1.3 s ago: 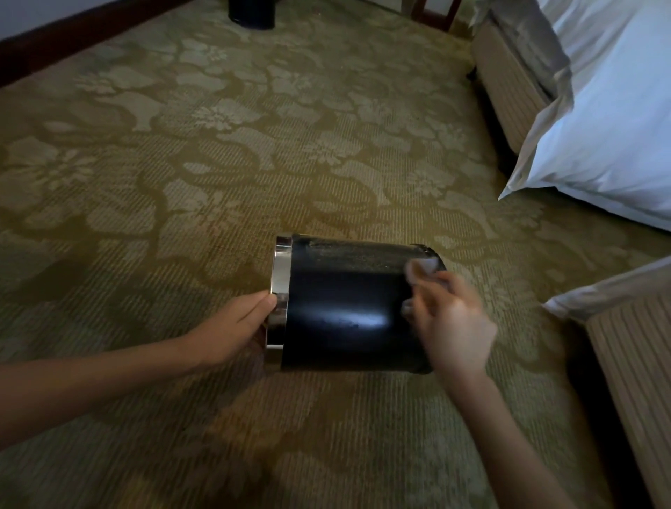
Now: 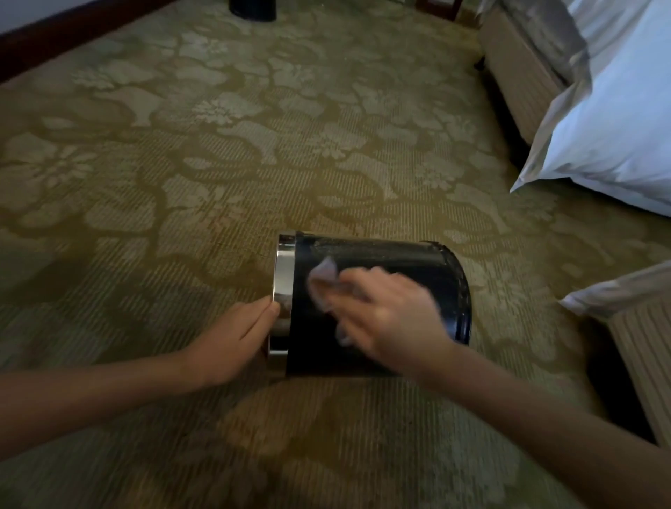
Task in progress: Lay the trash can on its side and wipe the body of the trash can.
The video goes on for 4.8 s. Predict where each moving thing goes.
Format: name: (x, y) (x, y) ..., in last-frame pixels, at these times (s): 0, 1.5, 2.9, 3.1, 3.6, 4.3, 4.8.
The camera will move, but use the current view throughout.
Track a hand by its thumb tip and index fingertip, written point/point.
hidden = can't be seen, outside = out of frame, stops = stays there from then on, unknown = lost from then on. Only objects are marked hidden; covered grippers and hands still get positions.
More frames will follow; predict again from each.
black trash can with chrome rim: (367, 305) (370, 310) (368, 325) (371, 326) (370, 324) (373, 336) (374, 343)
grayish-purple cleaning cloth: (331, 291) (320, 257) (414, 282) (357, 283) (432, 281) (355, 291) (468, 304)
left hand: (279, 301)/(284, 329) (279, 318)/(284, 342) (273, 337)/(280, 365) (272, 304)/(281, 322) (276, 300)/(283, 324) (278, 296)/(291, 315) (279, 307)/(292, 326)
right hand: (341, 320)/(332, 297) (309, 270)/(319, 269) (401, 287)/(409, 286) (344, 303)/(352, 298) (426, 291)/(429, 287) (332, 290)/(339, 286) (456, 305)/(464, 300)

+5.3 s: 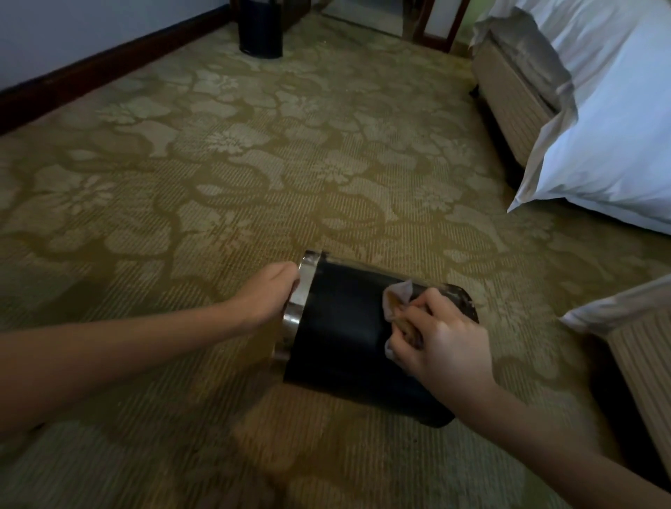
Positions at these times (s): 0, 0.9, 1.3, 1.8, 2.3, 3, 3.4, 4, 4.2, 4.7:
black trash can with chrome rim: (373, 338) (363, 350) (362, 353) (363, 355) (364, 351) (364, 351) (363, 353) (363, 357) (359, 369) (361, 381)
grayish-purple cleaning cloth: (403, 316) (439, 329) (456, 339) (313, 270) (457, 333) (433, 316) (317, 267) (452, 329) (451, 352) (298, 284)
left hand: (295, 271)/(297, 289) (280, 295)/(279, 326) (277, 298)/(272, 320) (278, 297)/(278, 314) (282, 293)/(279, 316) (280, 296)/(282, 315) (280, 298)/(279, 314) (279, 296)/(277, 322) (280, 284)/(282, 308) (275, 297)/(281, 321)
right hand: (394, 331)/(402, 327) (429, 339)/(431, 337) (451, 347)/(455, 350) (307, 282)/(318, 284) (455, 338)/(459, 341) (412, 308)/(416, 305) (307, 269)/(318, 267) (440, 328)/(449, 329) (441, 355)/(454, 362) (287, 294)/(297, 302)

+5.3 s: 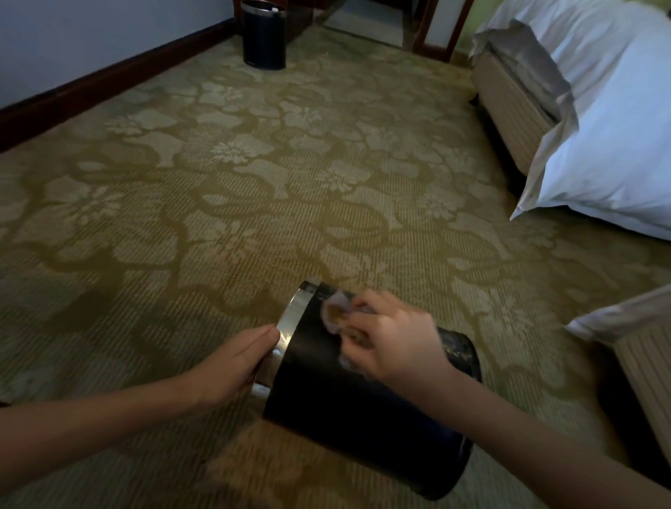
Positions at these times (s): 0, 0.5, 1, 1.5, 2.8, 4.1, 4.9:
black trash can with chrome rim: (367, 387) (364, 388) (359, 402) (365, 405) (376, 306) stops
grayish-purple cleaning cloth: (345, 322) (468, 372) (329, 329) (504, 422) (319, 285) (368, 276) (361, 274)
left hand: (280, 330)/(281, 362) (275, 337)/(281, 373) (261, 368)/(267, 399) (285, 307)/(295, 329) (304, 313)/(316, 320) (303, 317)/(311, 335) (303, 318)/(312, 338)
right hand: (344, 341)/(347, 337) (451, 378)/(457, 382) (328, 347)/(336, 341) (494, 372)/(477, 384) (308, 306)/(312, 295) (379, 269)/(383, 261) (361, 275)/(367, 270)

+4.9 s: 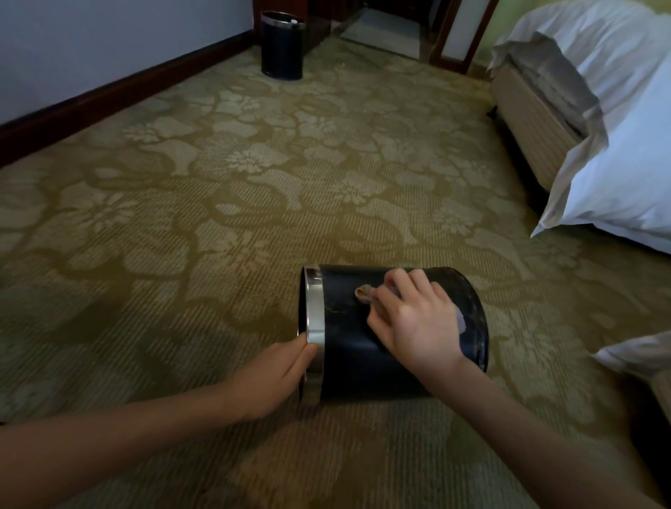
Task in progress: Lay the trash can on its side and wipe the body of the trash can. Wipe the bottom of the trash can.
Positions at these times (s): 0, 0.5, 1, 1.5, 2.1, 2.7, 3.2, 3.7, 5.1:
black trash can with chrome rim: (392, 334) (389, 333) (392, 352) (391, 364) (395, 383) (399, 388) (399, 389) (402, 382) (424, 360)
grayish-purple cleaning cloth: (377, 298) (381, 284) (323, 307) (434, 301) (374, 243) (329, 316) (445, 271) (526, 401) (401, 475)
left hand: (315, 344)/(323, 366) (316, 338)/(321, 360) (317, 387)/(310, 413) (322, 415)/(311, 439) (318, 457)/(296, 465) (326, 373)/(342, 368) (328, 368)/(343, 376) (322, 344)/(331, 367) (297, 315)/(312, 358)
right hand: (378, 299)/(384, 294) (379, 288)/(388, 287) (308, 285)/(321, 288) (410, 276)/(424, 286) (359, 205)/(357, 213) (314, 292)/(330, 297) (448, 236)/(435, 244) (512, 358)/(493, 369) outside/(364, 477)

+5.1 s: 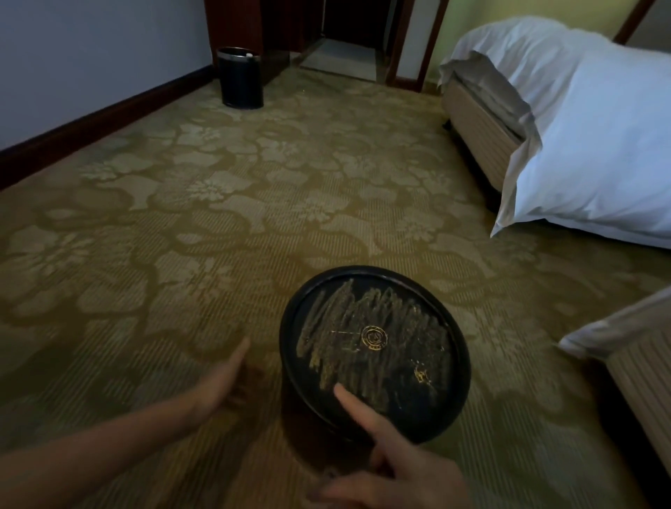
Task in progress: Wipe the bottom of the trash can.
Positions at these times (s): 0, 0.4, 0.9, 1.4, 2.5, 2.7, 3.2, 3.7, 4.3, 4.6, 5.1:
grayish-purple cleaning cloth: (333, 487) (482, 299) (479, 339) (445, 327) (435, 329) (435, 328) (448, 400) (435, 321) (431, 394) (411, 307) (401, 284)
left hand: (250, 337)/(269, 380) (297, 267)/(305, 276) (307, 289)/(309, 282) (299, 281)/(304, 281) (301, 280)/(313, 284) (298, 287)/(312, 281) (297, 287)/(310, 284) stops
right hand: outside/(293, 494) (466, 252)/(450, 253) (463, 310)/(464, 313) (444, 341)/(443, 318) (436, 351)/(420, 320) (436, 340)/(426, 321) (445, 417)/(442, 400) (422, 315)/(436, 316) (414, 386)/(434, 388) (402, 306)/(416, 306) (393, 285)/(411, 293)

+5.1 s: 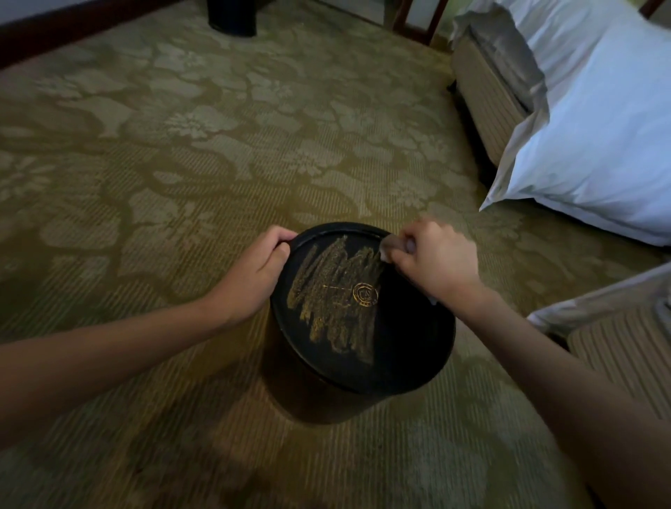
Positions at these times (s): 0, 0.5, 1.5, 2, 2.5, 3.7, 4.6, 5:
grayish-purple cleaning cloth: (397, 248) (381, 272) (344, 366) (344, 284) (336, 251) (300, 286) (318, 325) (320, 296)
right hand: (388, 248)/(405, 258) (367, 265)/(386, 274) (319, 367)/(353, 370) (324, 292)/(347, 297) (327, 248)/(344, 253) (288, 285)/(299, 282) (296, 308)/(316, 310) (306, 306)/(323, 305)

